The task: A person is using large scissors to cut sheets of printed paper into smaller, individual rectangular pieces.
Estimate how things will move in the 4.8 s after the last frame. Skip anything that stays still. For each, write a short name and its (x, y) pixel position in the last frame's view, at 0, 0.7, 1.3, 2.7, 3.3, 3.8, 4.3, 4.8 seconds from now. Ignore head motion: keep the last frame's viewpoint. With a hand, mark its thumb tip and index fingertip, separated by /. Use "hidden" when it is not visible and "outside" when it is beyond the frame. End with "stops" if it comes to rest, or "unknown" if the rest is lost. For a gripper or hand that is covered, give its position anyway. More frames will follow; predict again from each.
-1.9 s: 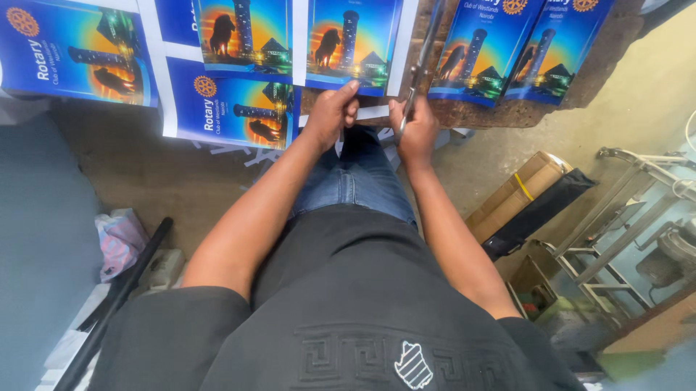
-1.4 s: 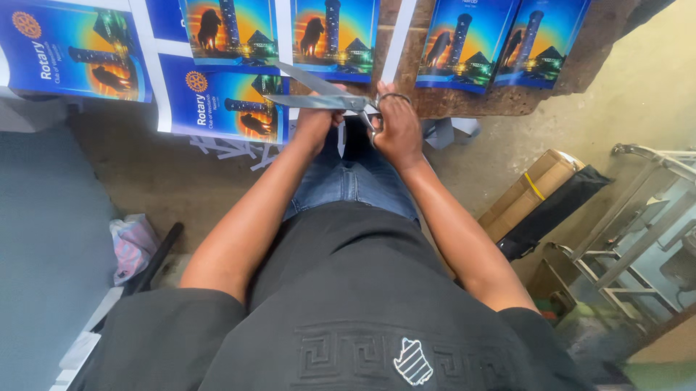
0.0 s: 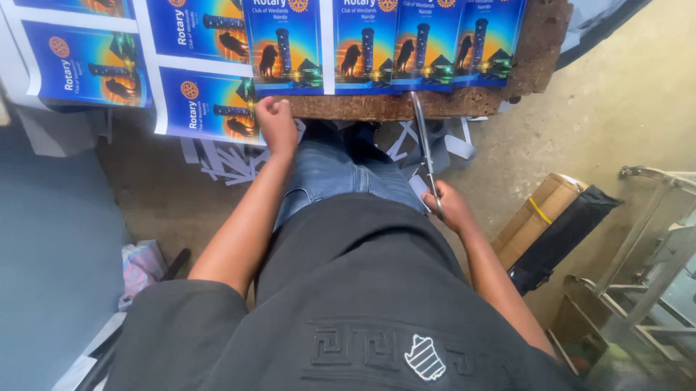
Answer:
large metal scissors: (426, 157) (357, 146) (343, 136) (338, 136) (336, 129) (337, 123) (337, 114) (337, 113)
left hand: (287, 103)/(271, 98) (264, 84)/(263, 86) (321, 81)/(332, 91) (322, 83)/(328, 93) (319, 81)/(321, 99) (319, 82)/(319, 101) (318, 83)/(315, 102) (317, 83)/(312, 103)
right hand: (422, 194)/(426, 197) (354, 176)/(364, 186) (329, 164)/(339, 173) (326, 161)/(334, 170) (322, 152)/(332, 162) (325, 148)/(333, 158) (323, 139)/(332, 148) (324, 139)/(331, 147)

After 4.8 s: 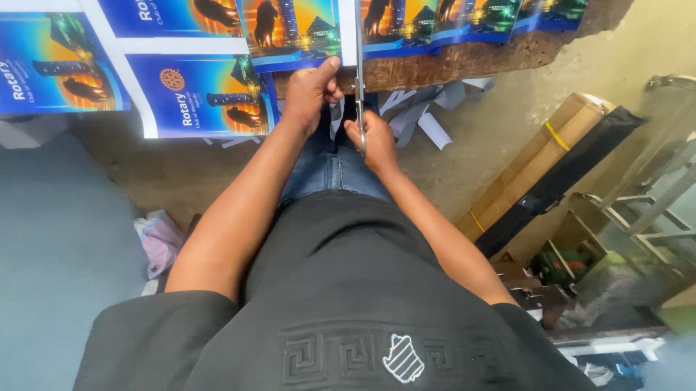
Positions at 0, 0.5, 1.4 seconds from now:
large metal scissors: (360, 89) (359, 79) (360, 63)
right hand: (348, 124)/(357, 132) (347, 111)/(358, 121) (347, 96)/(354, 103)

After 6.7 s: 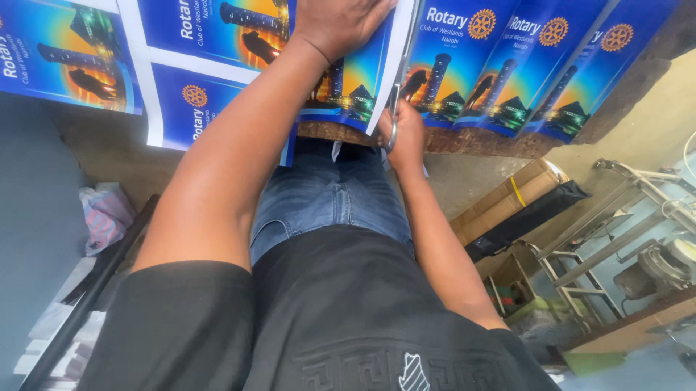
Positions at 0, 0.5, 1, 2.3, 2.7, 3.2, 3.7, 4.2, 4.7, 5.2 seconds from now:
large metal scissors: (399, 81) (397, 155) (382, 172) (376, 168) (375, 165) (373, 164) (372, 163) (374, 162) (377, 156) (376, 154)
right hand: (378, 108)/(385, 122) (381, 188)/(388, 190) (369, 206)/(374, 207) (359, 199)/(363, 201) (357, 197)/(362, 201) (357, 194)/(361, 200) (355, 192)/(361, 201) (355, 189)/(363, 198) (358, 182)/(366, 192) (357, 181)/(365, 191)

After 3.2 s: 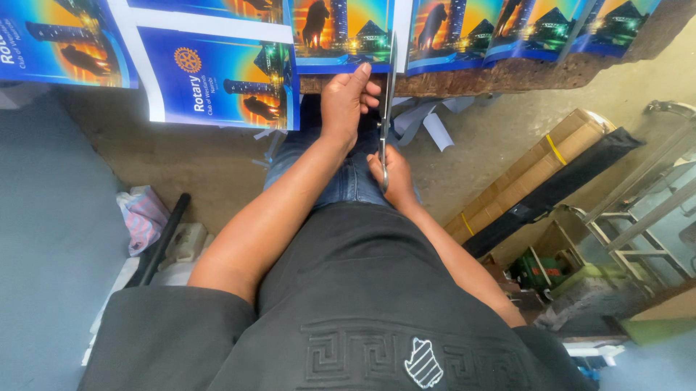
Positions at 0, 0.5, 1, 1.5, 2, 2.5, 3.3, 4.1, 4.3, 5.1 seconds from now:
large metal scissors: (385, 123) (384, 121) (386, 120) (388, 112) (386, 110) (387, 100) (389, 88) (390, 80) (389, 76) (389, 63)
left hand: (367, 66)/(369, 84) (367, 65)/(367, 83) (367, 66)/(368, 85) (368, 67)/(371, 91) (367, 67)/(369, 92) (367, 68)/(364, 100) (366, 70)/(361, 105) (365, 74)/(357, 109) stops
right hand: (371, 158)/(376, 164) (368, 155)/(377, 165) (368, 152)/(378, 162) (370, 144)/(380, 154) (369, 143)/(379, 152) (365, 121)/(376, 136) (364, 110)/(377, 127) (363, 98)/(379, 117) (363, 96)/(379, 115) (361, 80)/(379, 105)

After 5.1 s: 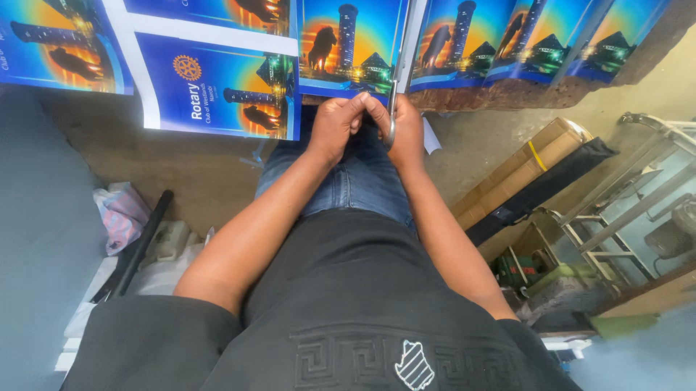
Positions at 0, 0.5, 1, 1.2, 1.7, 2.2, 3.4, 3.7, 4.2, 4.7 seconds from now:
large metal scissors: (394, 81) (394, 75) (395, 71) (396, 69) (395, 62) (394, 58) (464, 142) (609, 128) (693, 50) (684, 30)
blue Rotary print: (349, 43) (349, 43) (347, 44) (347, 43) (347, 42) (345, 37) (290, 31) (452, 25) outside outside
left hand: (366, 93)/(360, 124) (365, 93)/(358, 124) (365, 93)/(357, 125) (365, 94)/(356, 126) (364, 95)/(356, 127) (364, 94)/(355, 126) (314, 79)/(331, 74) (465, 96)/(464, 115) (455, 77)/(448, 78) (502, 72)/(482, 65)
right hand: (365, 97)/(381, 121) (366, 92)/(382, 114) (369, 87)/(384, 106) (368, 86)/(384, 106) (369, 77)/(384, 97) (366, 73)/(382, 94) (433, 176)/(444, 184) (547, 146)/(542, 159) (630, 70)/(629, 94) (618, 74)/(628, 75)

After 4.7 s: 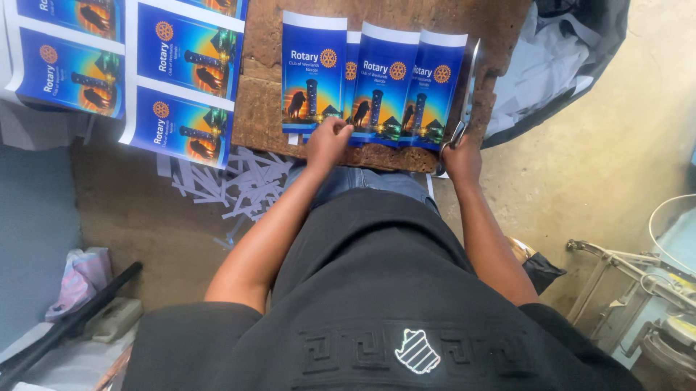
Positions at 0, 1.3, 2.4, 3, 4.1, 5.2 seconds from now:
blue Rotary print: (313, 76) (312, 83) (342, 92) (340, 95) (252, 97) outside
blue Rotary print: (435, 89) (435, 89) (430, 90) (390, 71) hidden hidden
left hand: (354, 127)/(347, 126) (295, 93)/(285, 91) (325, 103)/(323, 103) (328, 102)/(329, 101) (248, 116)/(246, 111) outside
right hand: (445, 144)/(456, 147) (450, 147)/(457, 147) (447, 132)/(463, 126) (402, 115)/(403, 115) (389, 131)/(392, 132) (290, 129)/(294, 135)

